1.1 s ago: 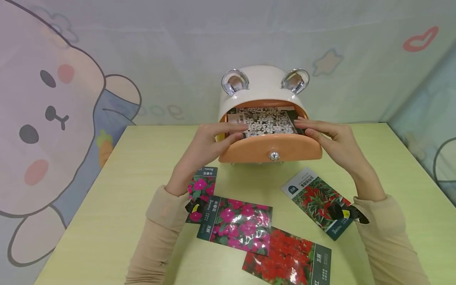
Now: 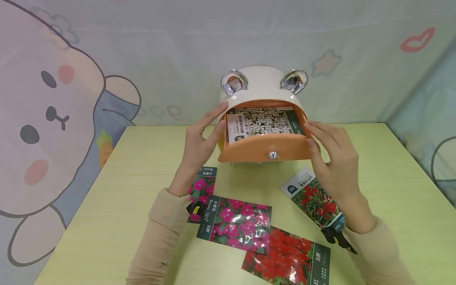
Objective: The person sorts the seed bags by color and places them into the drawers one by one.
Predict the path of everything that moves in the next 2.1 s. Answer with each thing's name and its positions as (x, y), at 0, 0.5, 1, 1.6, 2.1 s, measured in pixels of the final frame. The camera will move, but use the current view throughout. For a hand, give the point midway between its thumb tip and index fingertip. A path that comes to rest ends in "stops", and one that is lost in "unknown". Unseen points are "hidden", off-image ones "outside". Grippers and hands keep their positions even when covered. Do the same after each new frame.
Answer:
left hand: (225, 116) (220, 110) (224, 107) stops
right hand: (300, 133) (280, 153) (266, 155) stops

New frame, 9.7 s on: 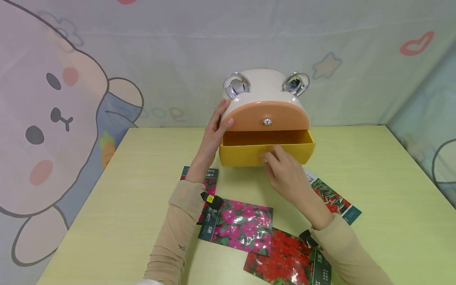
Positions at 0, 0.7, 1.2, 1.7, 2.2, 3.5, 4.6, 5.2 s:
yellow drawer: hidden (268, 153) (269, 155) (269, 156) (269, 158) (271, 162) stops

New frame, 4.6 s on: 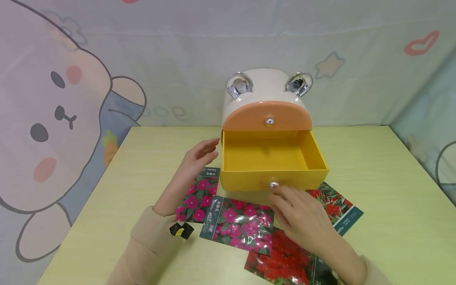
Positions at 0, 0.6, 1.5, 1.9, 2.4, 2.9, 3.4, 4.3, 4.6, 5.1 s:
pink flower seed packet: (237, 226) (237, 226) (237, 226) (237, 226) (238, 224) (238, 224) (239, 222) (242, 215) (245, 213) (252, 213)
left hand: (217, 145) (214, 182) (230, 226) (232, 227) (229, 230) (230, 229) (230, 227) (230, 214) (230, 209) (232, 211)
right hand: (266, 199) (261, 214) (254, 230) (251, 231) (253, 234) (254, 236) (257, 235) (264, 227) (268, 225) (279, 216)

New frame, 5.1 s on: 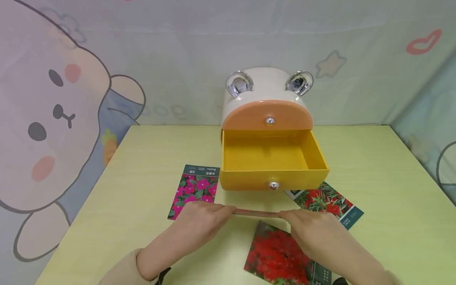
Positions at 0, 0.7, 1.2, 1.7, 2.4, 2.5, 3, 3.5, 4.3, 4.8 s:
pink flower seed packet: (252, 213) (266, 207) (271, 203) (276, 190) (274, 164) (273, 163) (270, 158) (268, 150) (267, 148) (267, 153)
left hand: (232, 211) (235, 207) (230, 205) (232, 192) (240, 168) (241, 168) (244, 161) (247, 157) (247, 153) (247, 152)
right hand: (279, 217) (296, 206) (311, 205) (327, 196) (310, 167) (309, 165) (303, 160) (299, 151) (294, 151) (293, 151)

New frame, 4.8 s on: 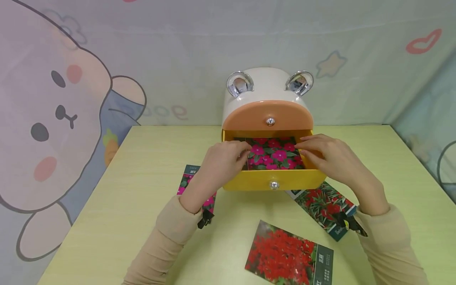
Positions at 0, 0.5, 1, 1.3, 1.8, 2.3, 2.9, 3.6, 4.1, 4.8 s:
left hand: (248, 152) (250, 158) (248, 167) (246, 174) (239, 184) (231, 200) (212, 207) (203, 208) (208, 210) (208, 209)
right hand: (294, 150) (291, 152) (290, 160) (289, 166) (277, 176) (259, 192) (237, 208) (220, 204) (216, 197) (214, 195)

